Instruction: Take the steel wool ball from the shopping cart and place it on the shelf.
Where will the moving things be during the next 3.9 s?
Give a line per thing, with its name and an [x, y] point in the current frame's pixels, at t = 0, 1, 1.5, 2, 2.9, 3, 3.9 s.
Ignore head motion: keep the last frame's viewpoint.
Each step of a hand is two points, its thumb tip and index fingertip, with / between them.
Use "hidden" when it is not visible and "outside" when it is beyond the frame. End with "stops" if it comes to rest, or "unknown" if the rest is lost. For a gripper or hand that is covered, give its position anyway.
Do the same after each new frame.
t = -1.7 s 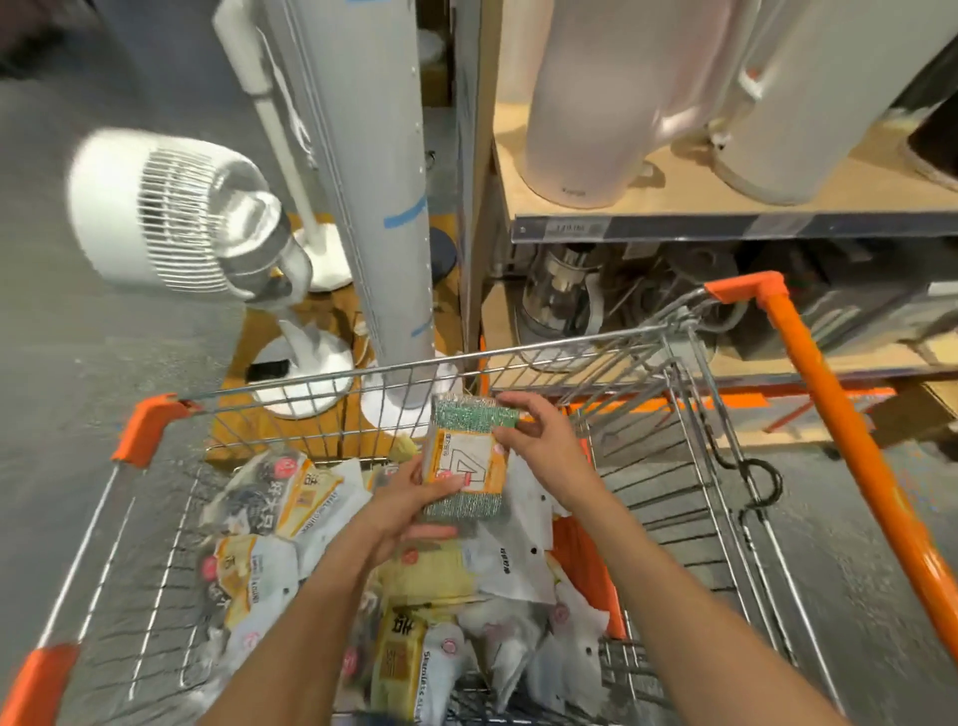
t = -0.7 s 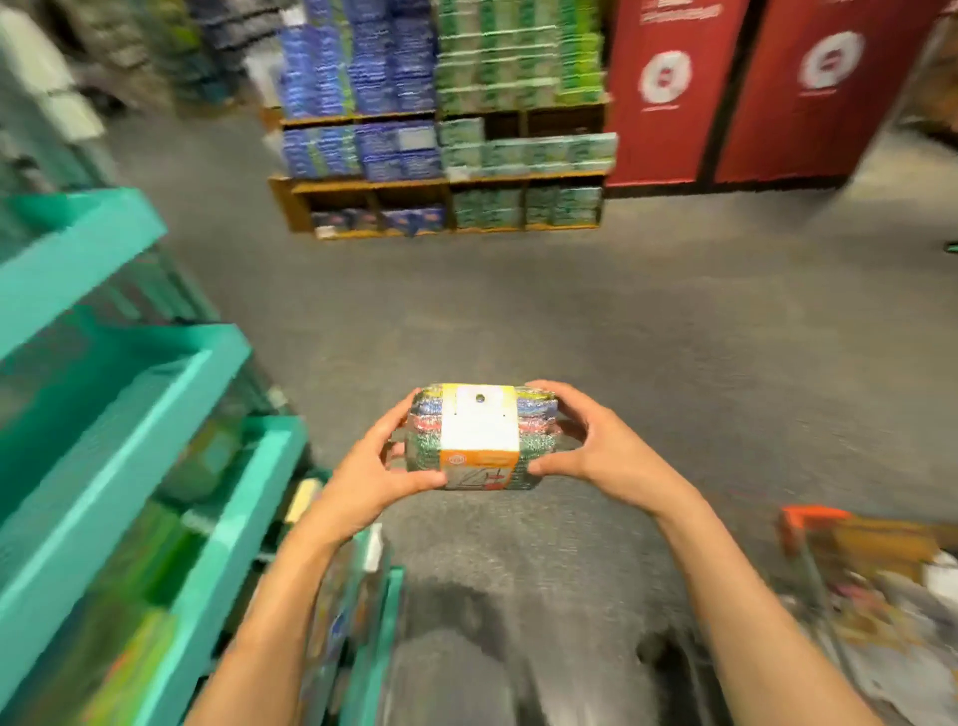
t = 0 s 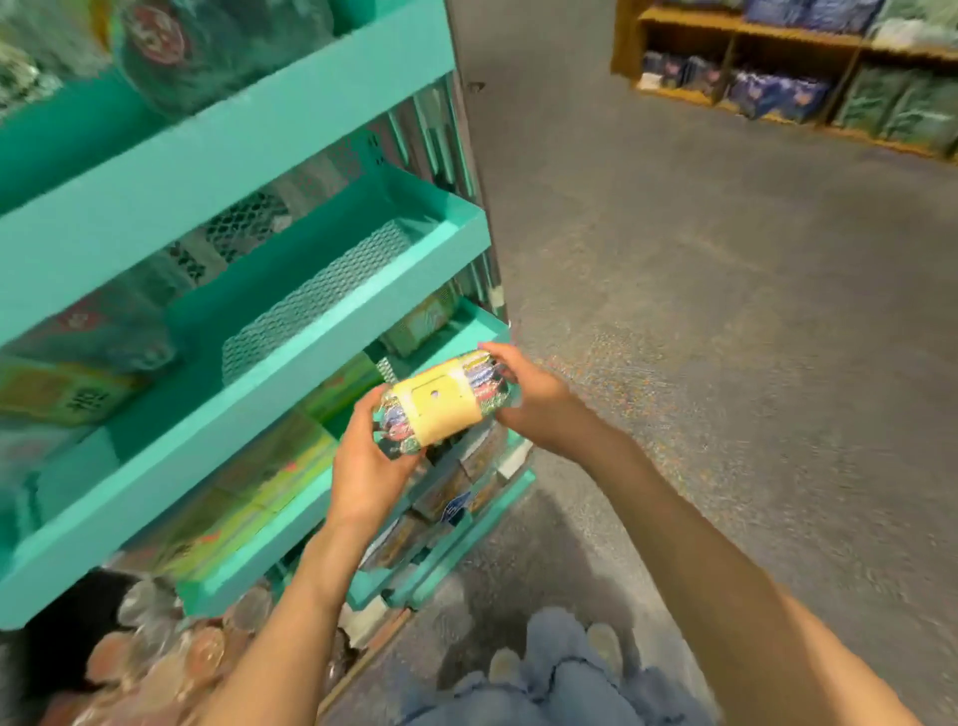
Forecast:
multicolored scouring pad pack: [442, 401] [435, 329] [439, 337] stops
left hand: [424, 450]/[390, 388] [434, 360]/[407, 360] [396, 375]/[397, 383] [377, 382]/[390, 398] outside unknown
right hand: [496, 409]/[478, 342] [486, 321]/[474, 310] [497, 327]/[493, 337] [469, 328]/[470, 339] unknown

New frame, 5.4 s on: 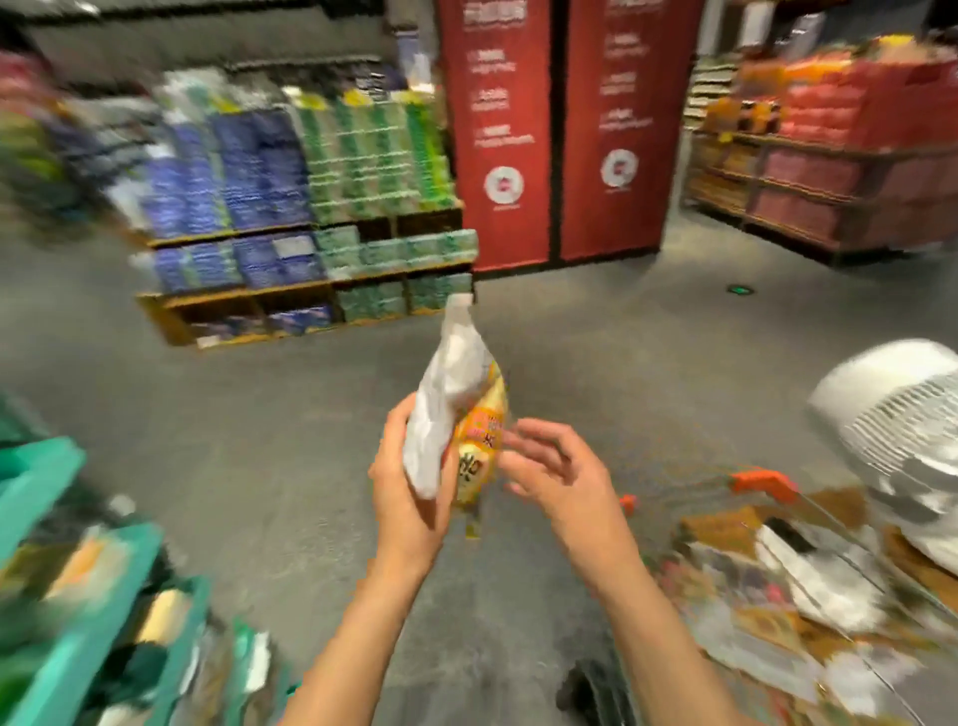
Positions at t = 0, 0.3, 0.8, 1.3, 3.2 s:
white and yellow steel wool bag: [461, 412] [165, 450] outside outside outside
left hand: [462, 438]/[440, 400] [150, 459]/[140, 444] outside outside outside
right hand: [488, 467]/[510, 433] [255, 487]/[246, 472] outside outside outside

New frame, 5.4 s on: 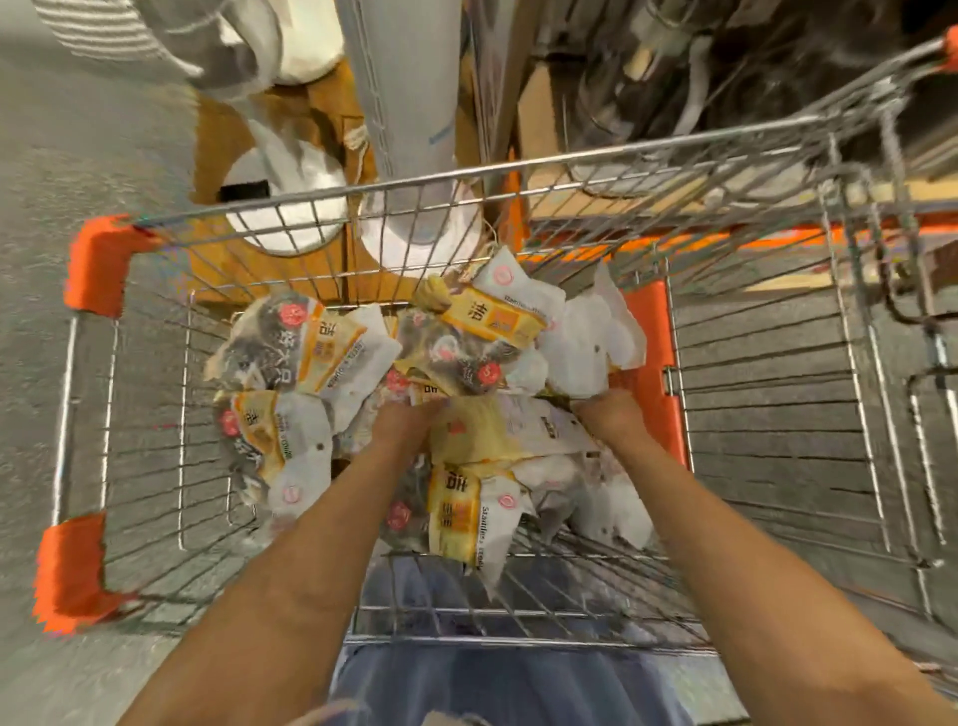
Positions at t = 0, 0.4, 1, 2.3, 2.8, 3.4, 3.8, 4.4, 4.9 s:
white and yellow steel wool bag: [498, 431] [494, 432] [435, 349] hidden outside outside outside outside outside
left hand: [456, 394]/[437, 423] [473, 420]/[451, 427] [392, 407]/[391, 439] unknown
right hand: [570, 398]/[578, 404] [561, 421]/[569, 432] [568, 325]/[564, 360] unknown

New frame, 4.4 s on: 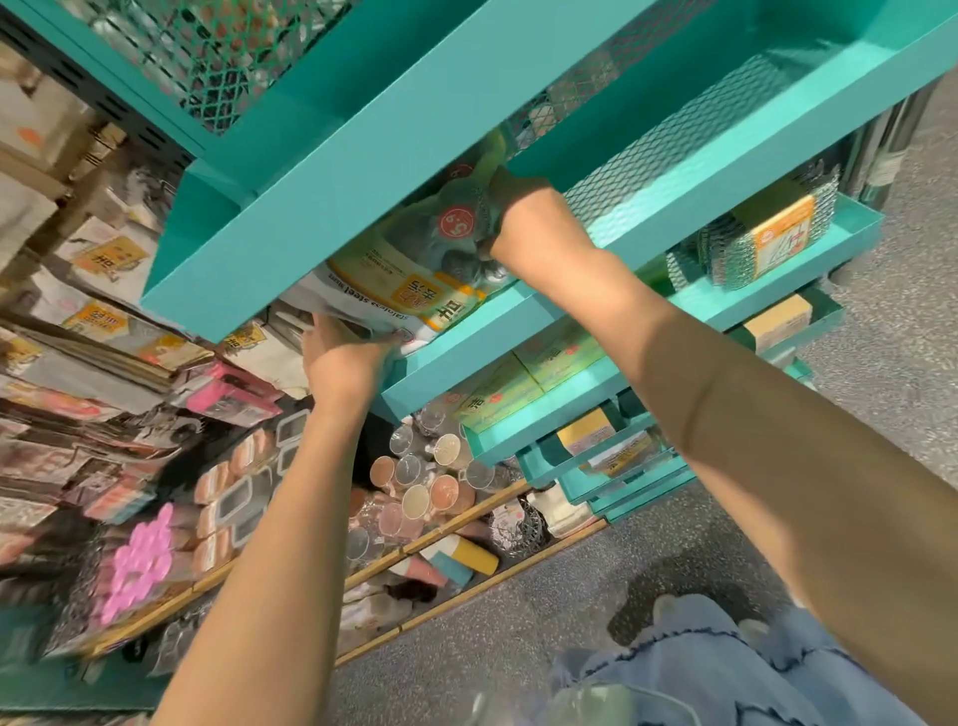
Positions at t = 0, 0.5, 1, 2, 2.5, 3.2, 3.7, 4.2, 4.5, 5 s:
white and yellow steel wool bag: [407, 269] [483, 250] stops
white and yellow steel wool bag: outside outside outside outside outside hidden hidden [631, 449] [445, 367] [423, 278]
left hand: [401, 332]/[351, 309] [455, 302]/[460, 326] outside unknown
right hand: [489, 238]/[484, 201] [638, 230]/[617, 229] outside unknown

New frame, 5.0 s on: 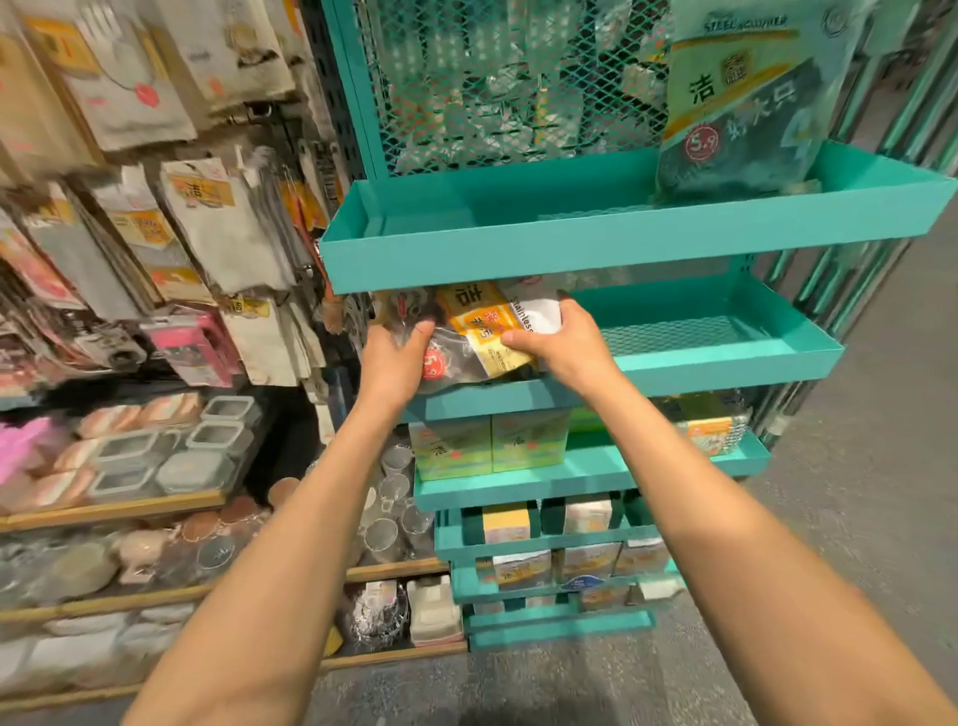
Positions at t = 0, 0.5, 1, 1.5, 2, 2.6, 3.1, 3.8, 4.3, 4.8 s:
white and yellow steel wool bag: [479, 329] [475, 333] [479, 333] [467, 332] [461, 347] stops
left hand: [428, 317]/[401, 329] [440, 313]/[414, 344] [436, 309]/[415, 336] [432, 348]/[407, 324] [417, 330]/[405, 345] [551, 400]/[546, 408] outside unknown
right hand: [499, 334]/[529, 317] [499, 351]/[522, 338] [500, 356]/[511, 344] [494, 361]/[503, 338] [490, 369]/[509, 343] [682, 412]/[669, 417] outside unknown

